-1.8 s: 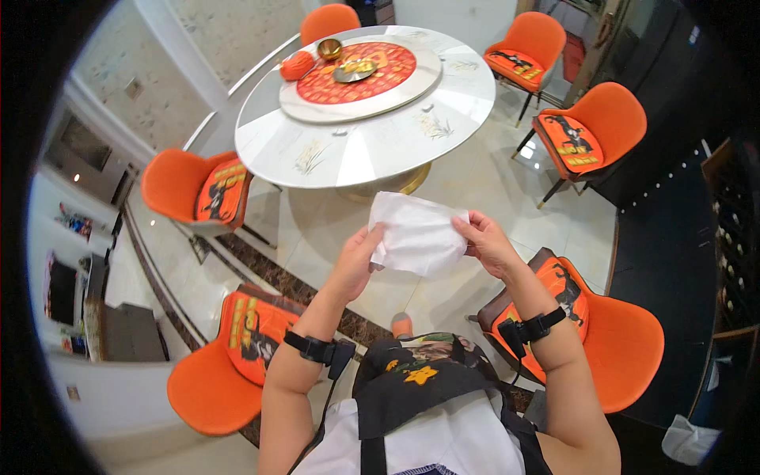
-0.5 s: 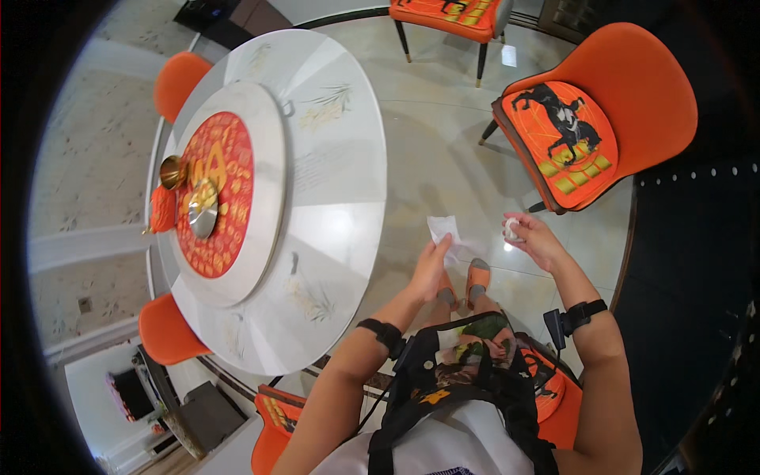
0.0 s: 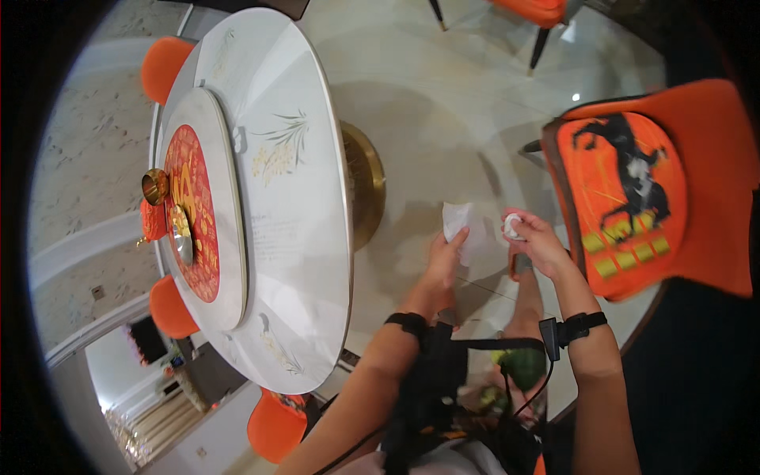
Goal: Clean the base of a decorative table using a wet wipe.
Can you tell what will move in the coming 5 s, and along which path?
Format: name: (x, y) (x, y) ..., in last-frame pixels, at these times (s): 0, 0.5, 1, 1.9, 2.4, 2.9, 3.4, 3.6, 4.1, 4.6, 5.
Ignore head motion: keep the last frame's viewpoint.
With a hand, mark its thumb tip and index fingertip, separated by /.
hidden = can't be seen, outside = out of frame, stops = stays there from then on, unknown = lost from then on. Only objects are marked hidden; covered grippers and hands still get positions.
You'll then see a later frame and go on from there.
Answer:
white wet wipe sheet: (461, 223) (383, 230) (365, 213) (364, 207) (356, 200) (371, 184) (379, 190) (357, 188) (360, 185) (378, 181) (371, 172)
small crumpled white wipe ball: (513, 226) (456, 199) (443, 187) (436, 179) (430, 168) (433, 167) (445, 165) (444, 164) (445, 164) (442, 164) (453, 154)
left hand: (466, 228)/(465, 224) (376, 236)/(376, 234) (377, 207)/(363, 211) (375, 208)/(360, 201) (367, 193)/(354, 194) (381, 183)/(361, 183) (387, 193)/(371, 185) (361, 192)/(347, 184) (369, 187)/(356, 187) (385, 188)/(370, 179) (375, 175)/(357, 169)
right hand: (514, 219)/(507, 211) (458, 193)/(452, 190) (444, 182)/(439, 181) (436, 174)/(431, 173) (430, 163)/(424, 162) (433, 162)/(428, 161) (445, 162)/(441, 161) (443, 161)/(439, 159) (444, 161)/(441, 159) (442, 162)/(439, 159) (453, 151)/(450, 146)

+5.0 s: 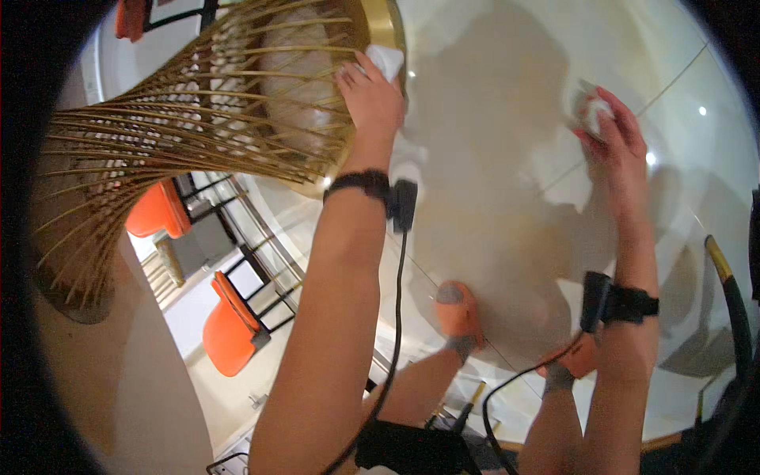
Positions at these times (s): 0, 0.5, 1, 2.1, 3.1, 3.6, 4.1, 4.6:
white wet wipe sheet: (382, 62) (403, 87) (477, 177) (451, 86) (373, 74) (374, 68) (333, 77) (365, 53)
small crumpled white wipe ball: (597, 115) (589, 182) (652, 275) hidden (595, 55) (587, 63) (580, 48) (579, 52)
left hand: (391, 69)/(350, 51) (412, 103)/(387, 79) (473, 187)/(470, 170) (469, 108)/(439, 104) (399, 72)/(365, 79) (422, 79)/(370, 74) (387, 64)/(351, 81) (419, 58)/(363, 48)
right hand: (605, 110)/(600, 91) (603, 177)/(597, 158) (674, 275)/(669, 230) unknown

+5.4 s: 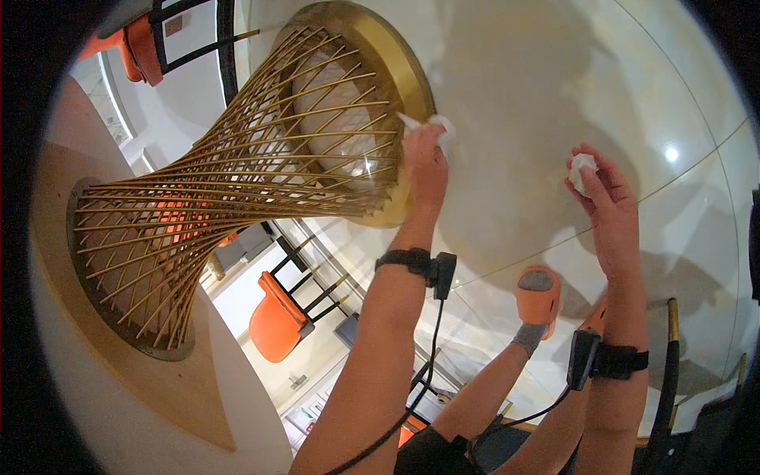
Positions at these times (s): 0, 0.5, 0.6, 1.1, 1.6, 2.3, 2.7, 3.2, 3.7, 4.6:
white wet wipe sheet: (432, 127) (365, 106) (371, 108) (376, 93) (381, 101) (357, 79) (377, 83) (365, 72) (379, 69) (401, 136)
small crumpled white wipe ball: (582, 172) (562, 170) (559, 166) (565, 157) (564, 159) (558, 157) (564, 159) (562, 145) (570, 150) (544, 169)
left hand: (434, 143)/(440, 129) (404, 102)/(371, 114) (408, 106)/(374, 104) (386, 109)/(377, 99) (399, 106)/(387, 107) (381, 79)/(367, 81) (405, 92)/(389, 88) (387, 70)/(367, 73) (389, 81)/(382, 73) (431, 153)/(407, 137)
right hand: (587, 166)/(579, 148) (570, 162)/(563, 145) (567, 160)/(560, 143) (572, 149)/(564, 132) (570, 151)/(562, 135) (563, 152)/(556, 138) (571, 150)/(563, 136) (569, 137)/(561, 122) (575, 144)/(567, 130) (548, 163)/(542, 147)

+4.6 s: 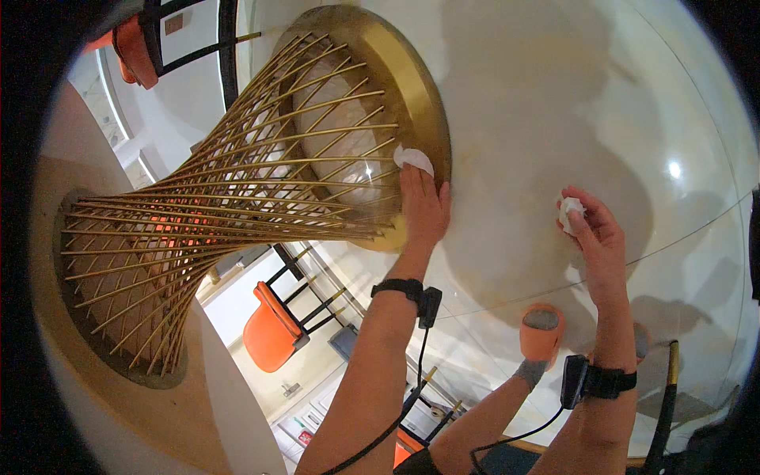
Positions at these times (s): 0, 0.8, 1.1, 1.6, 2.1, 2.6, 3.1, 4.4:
white wet wipe sheet: (413, 159) (438, 170) (377, 30) (437, 179) (412, 215) (403, 197) (435, 205) (413, 209)
small crumpled white wipe ball: (570, 214) (576, 223) (587, 214) (581, 223) (586, 233) (577, 240) (585, 260) (571, 254)
left hand: (444, 179)/(419, 161) (447, 188)/(445, 171) (406, 43)/(399, 34) (441, 204)/(446, 185) (411, 227)/(416, 215) (437, 209)/(416, 196) (441, 200)/(418, 195) (439, 217)/(424, 200)
right hand: (575, 209)/(570, 189) (580, 220)/(576, 199) (593, 212)/(590, 192) (586, 221)/(584, 200) (588, 229)/(583, 210) (588, 239)/(584, 217) (584, 254)/(583, 232) (575, 253)/(573, 230)

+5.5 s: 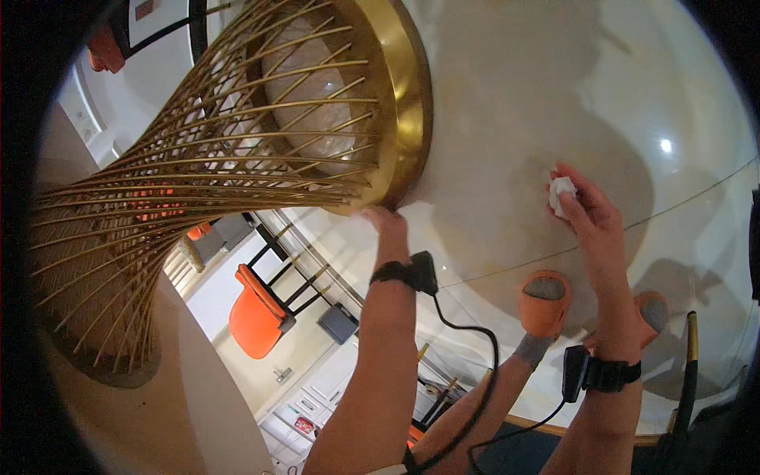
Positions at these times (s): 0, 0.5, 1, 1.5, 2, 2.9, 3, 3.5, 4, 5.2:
white wet wipe sheet: (360, 215) (378, 58) outside (384, 44) outside (439, 170) (430, 196) (639, 275) hidden (215, 466)
small crumpled white wipe ball: (562, 195) (620, 155) (639, 40) (613, 14) (605, 20) (728, 170) (742, 209) hidden hidden (196, 468)
left hand: (379, 198)/(370, 187) (406, 67)/(384, 58) outside (420, 70)/(395, 39) outside (439, 183)/(447, 176) (434, 211)/(434, 209) (646, 303)/(636, 282) unknown
right hand: (567, 189)/(561, 167) (629, 151)/(618, 124) (634, 41)/(630, 17) (620, 31)/outside (603, 38)/outside (624, 68)/(602, 23) (622, 152)/(611, 109) unknown

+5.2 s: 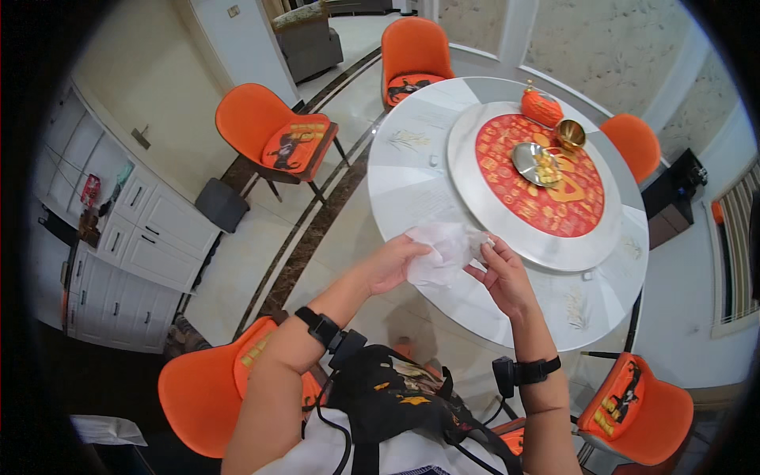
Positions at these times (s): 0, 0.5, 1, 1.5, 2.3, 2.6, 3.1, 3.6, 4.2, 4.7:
white wet wipe sheet: (442, 252) (317, 196) (316, 155) (345, 145) (413, 239) (450, 229) (453, 236) (451, 218) (456, 231) (450, 240)
small crumpled white wipe ball: (483, 245) (335, 189) (323, 154) (348, 180) (371, 205) (380, 193) hidden hidden hidden hidden
left hand: (432, 245)/(441, 229) (315, 193)/(322, 183) (313, 151)/(319, 144) (328, 142)/(333, 145) (375, 203)/(378, 205) (379, 201)/(384, 192) (384, 212)/(398, 199) stops
right hand: (486, 242)/(476, 231) (334, 188)/(334, 186) (325, 147)/(324, 150) (347, 144)/(349, 145) (414, 234)/(422, 237) (443, 233)/(452, 230) (440, 240)/(450, 242) (450, 222)/(454, 218) (450, 233)/(454, 234) (442, 245)/(445, 242)

